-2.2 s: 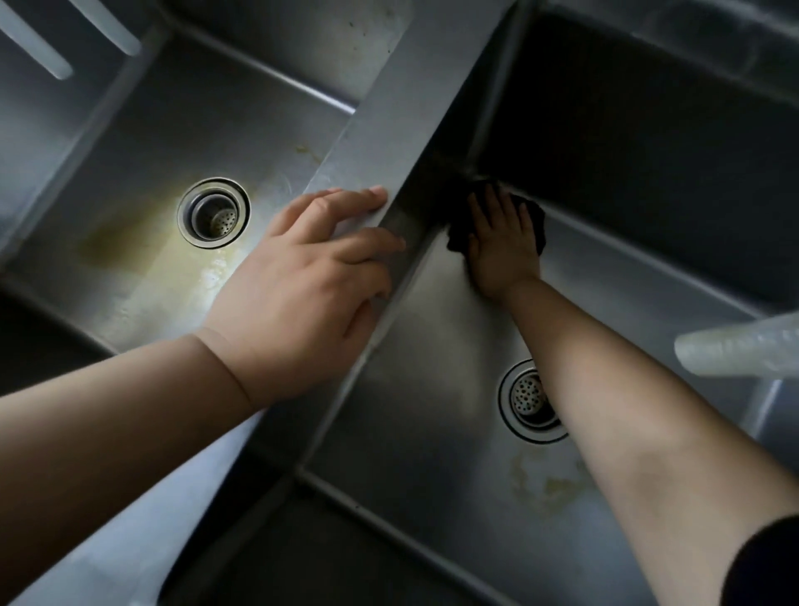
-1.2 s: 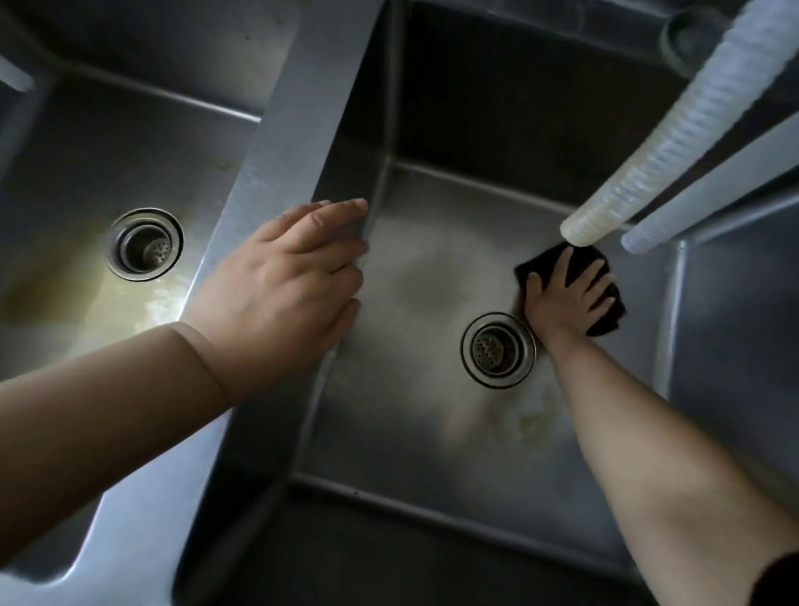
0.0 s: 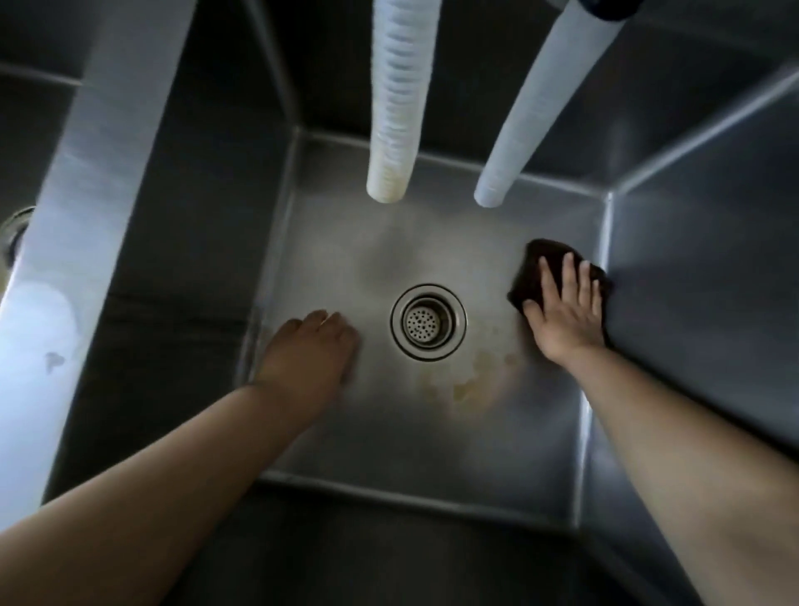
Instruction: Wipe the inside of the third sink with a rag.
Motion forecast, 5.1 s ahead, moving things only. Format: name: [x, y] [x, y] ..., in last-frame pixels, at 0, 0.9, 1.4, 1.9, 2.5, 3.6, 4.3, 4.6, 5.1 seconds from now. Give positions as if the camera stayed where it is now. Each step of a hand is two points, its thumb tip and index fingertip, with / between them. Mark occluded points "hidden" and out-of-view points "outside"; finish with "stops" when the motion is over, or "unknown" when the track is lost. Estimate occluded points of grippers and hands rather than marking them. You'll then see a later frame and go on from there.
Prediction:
dark brown rag: [556, 281] [377, 393] [475, 380] [549, 224] [551, 327] [387, 392] [568, 238] [581, 287] [554, 484]
left hand: [338, 357]/[351, 327] [317, 406]/[329, 324] [318, 407]/[325, 323] [317, 403]/[324, 319] [319, 415]/[325, 325] [318, 409]/[327, 324] [325, 412]/[327, 321] stops
right hand: [526, 301]/[546, 258] [361, 439]/[344, 384] [459, 424]/[447, 368] [510, 244]/[533, 198] [522, 365]/[533, 316] [379, 444]/[356, 396] [576, 246]/[564, 222] [572, 308]/[568, 300] [542, 514]/[532, 494]

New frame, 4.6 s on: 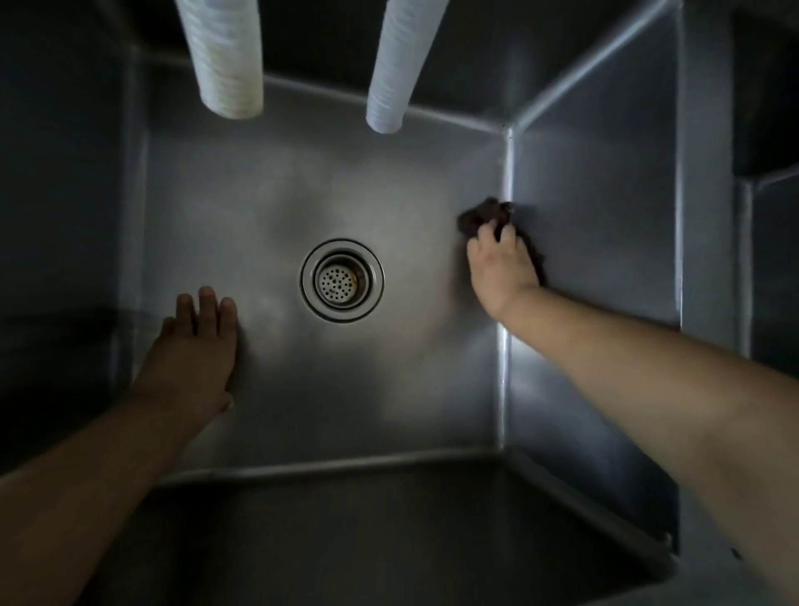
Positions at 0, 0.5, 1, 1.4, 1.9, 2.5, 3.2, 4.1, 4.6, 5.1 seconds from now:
dark brown rag: [492, 226] [481, 416] [346, 438] [340, 393] [298, 362] [188, 422] [374, 422] [251, 200] [358, 351] [352, 220]
left hand: [238, 400]/[222, 294] [232, 399]/[223, 297] [224, 385]/[222, 298] [122, 292]/[102, 265] outside outside outside outside outside outside
right hand: [485, 249]/[481, 241] [473, 445]/[462, 429] [325, 473]/[314, 460] [336, 391]/[318, 379] [282, 400]/[250, 353] [185, 470]/[128, 463] [385, 456]/[350, 447] [222, 233]/[217, 181] [348, 392]/[332, 350] [334, 242]/[326, 192]

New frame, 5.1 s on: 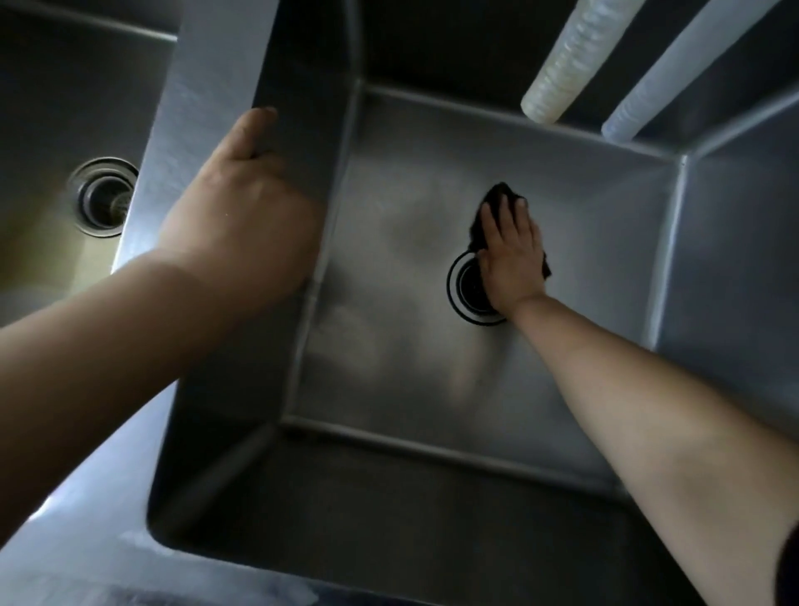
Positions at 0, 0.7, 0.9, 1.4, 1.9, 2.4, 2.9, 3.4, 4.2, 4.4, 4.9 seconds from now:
dark brown rag: [506, 232] [532, 333] [544, 278] [506, 385] [492, 289] [501, 297] [504, 291] [516, 300] [518, 303] [555, 330] [546, 195]
left hand: [289, 222]/[267, 240] [290, 230]/[270, 239] [281, 217]/[263, 228] [283, 212]/[266, 222] [322, 272]/[321, 268] [441, 315]/[466, 269] [446, 322]/[469, 275] [446, 323]/[469, 274] [445, 322]/[469, 276] [447, 325]/[471, 274] [446, 349]/[463, 270]
right hand: [485, 251]/[487, 206] [530, 357]/[499, 314] [519, 308]/[520, 257] [493, 423]/[469, 379] [477, 321]/[472, 281] [469, 294]/[460, 281] [473, 305]/[472, 289] [461, 297]/[474, 295] [492, 330]/[495, 310] [533, 350]/[547, 332] [517, 204]/[536, 160]

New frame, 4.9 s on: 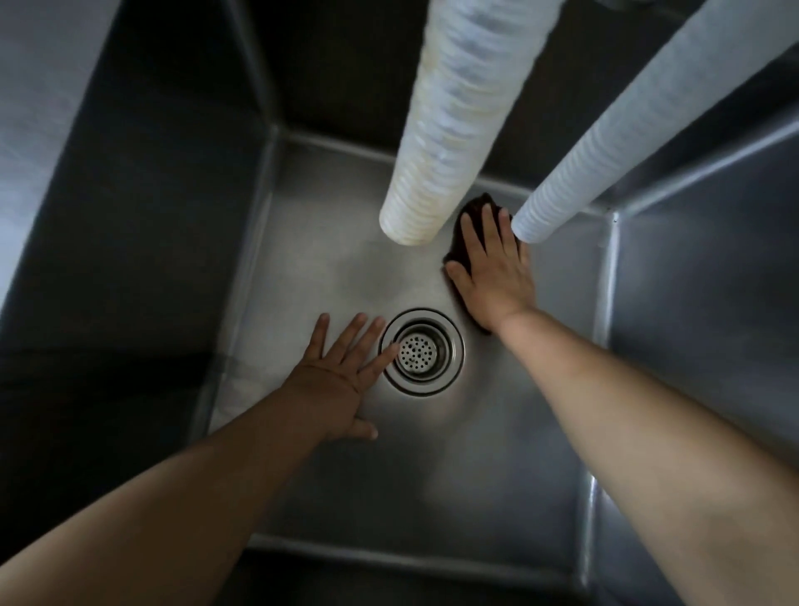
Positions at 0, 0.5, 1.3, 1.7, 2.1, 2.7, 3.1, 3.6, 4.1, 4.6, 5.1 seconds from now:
dark brown rag: [482, 252] [445, 441] [398, 212] [533, 254] [446, 202] [315, 185] [503, 228] [570, 288] [410, 209] [285, 240] [318, 488]
left hand: [377, 429]/[393, 339] [332, 368]/[347, 293] [310, 351]/[279, 278] [331, 414]/[280, 295] [332, 412]/[274, 292] [331, 416]/[276, 294] [328, 379]/[334, 303] [344, 375]/[354, 296] [162, 331]/[189, 271] [125, 296]/[143, 318] [136, 364]/[149, 375]
right hand: [452, 261]/[470, 215] [420, 490]/[412, 421] [380, 251]/[400, 214] [506, 267]/[540, 235] [416, 204]/[457, 172] [303, 216]/[301, 169] [481, 243]/[500, 196] [540, 305]/[575, 270] [383, 232]/[404, 186] [264, 279]/[254, 229] [324, 537]/[292, 503]

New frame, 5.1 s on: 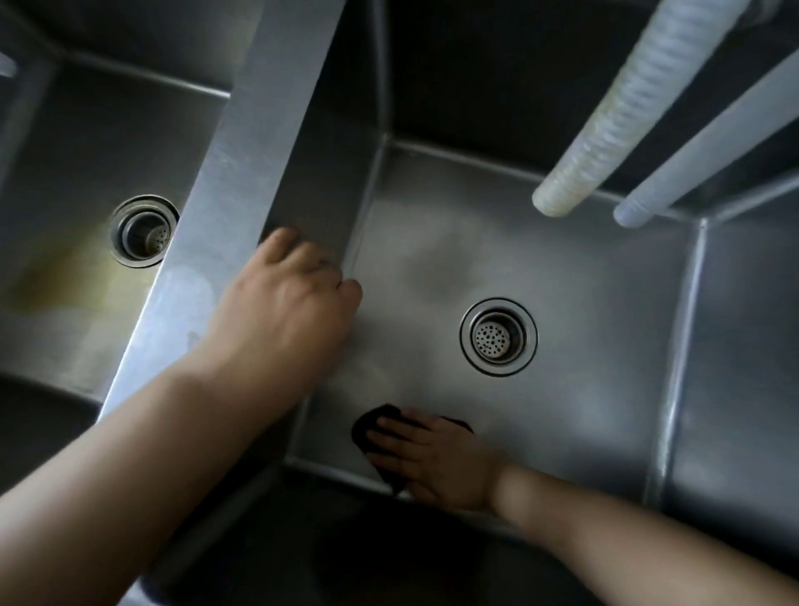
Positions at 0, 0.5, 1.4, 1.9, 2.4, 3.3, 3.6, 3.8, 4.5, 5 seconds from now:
dark brown rag: [402, 444] [472, 237] [446, 385] [523, 439] [587, 267] [641, 250] [631, 332] [572, 405] [421, 469] [593, 482]
left hand: [322, 304]/[325, 314] [312, 374]/[323, 363] [360, 402]/[374, 388] [425, 403]/[432, 390] [442, 446]/[464, 429] [443, 435]/[448, 432] [439, 443]/[447, 425] [413, 420]/[422, 396] [304, 430]/[318, 427] [389, 489]/[409, 480]
right hand: [406, 483]/[379, 452] [455, 264]/[460, 217] [448, 420]/[425, 382] [530, 473]/[496, 439] [567, 298]/[572, 256] [613, 274]/[634, 232] [603, 358]/[625, 317] [542, 434]/[552, 386] [436, 505]/[397, 480] [567, 527]/[578, 447]

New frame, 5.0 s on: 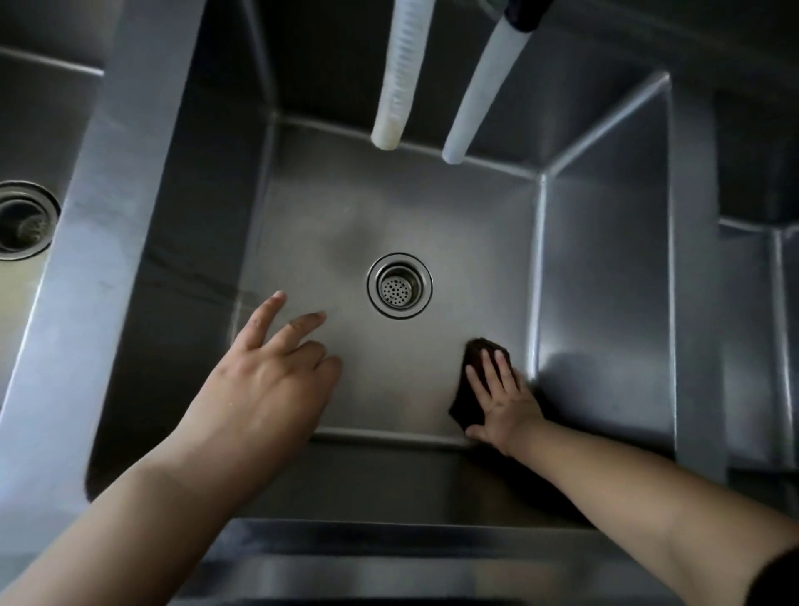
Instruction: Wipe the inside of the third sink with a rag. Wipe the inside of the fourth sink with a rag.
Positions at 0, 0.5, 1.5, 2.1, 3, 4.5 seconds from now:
dark brown rag: [482, 385] [513, 415] [30, 532] outside outside outside
left hand: [303, 384]/[319, 377] [314, 457]/[320, 437] outside unknown
right hand: [467, 424]/[469, 361] [516, 430]/[500, 411] [85, 592]/outside outside outside outside

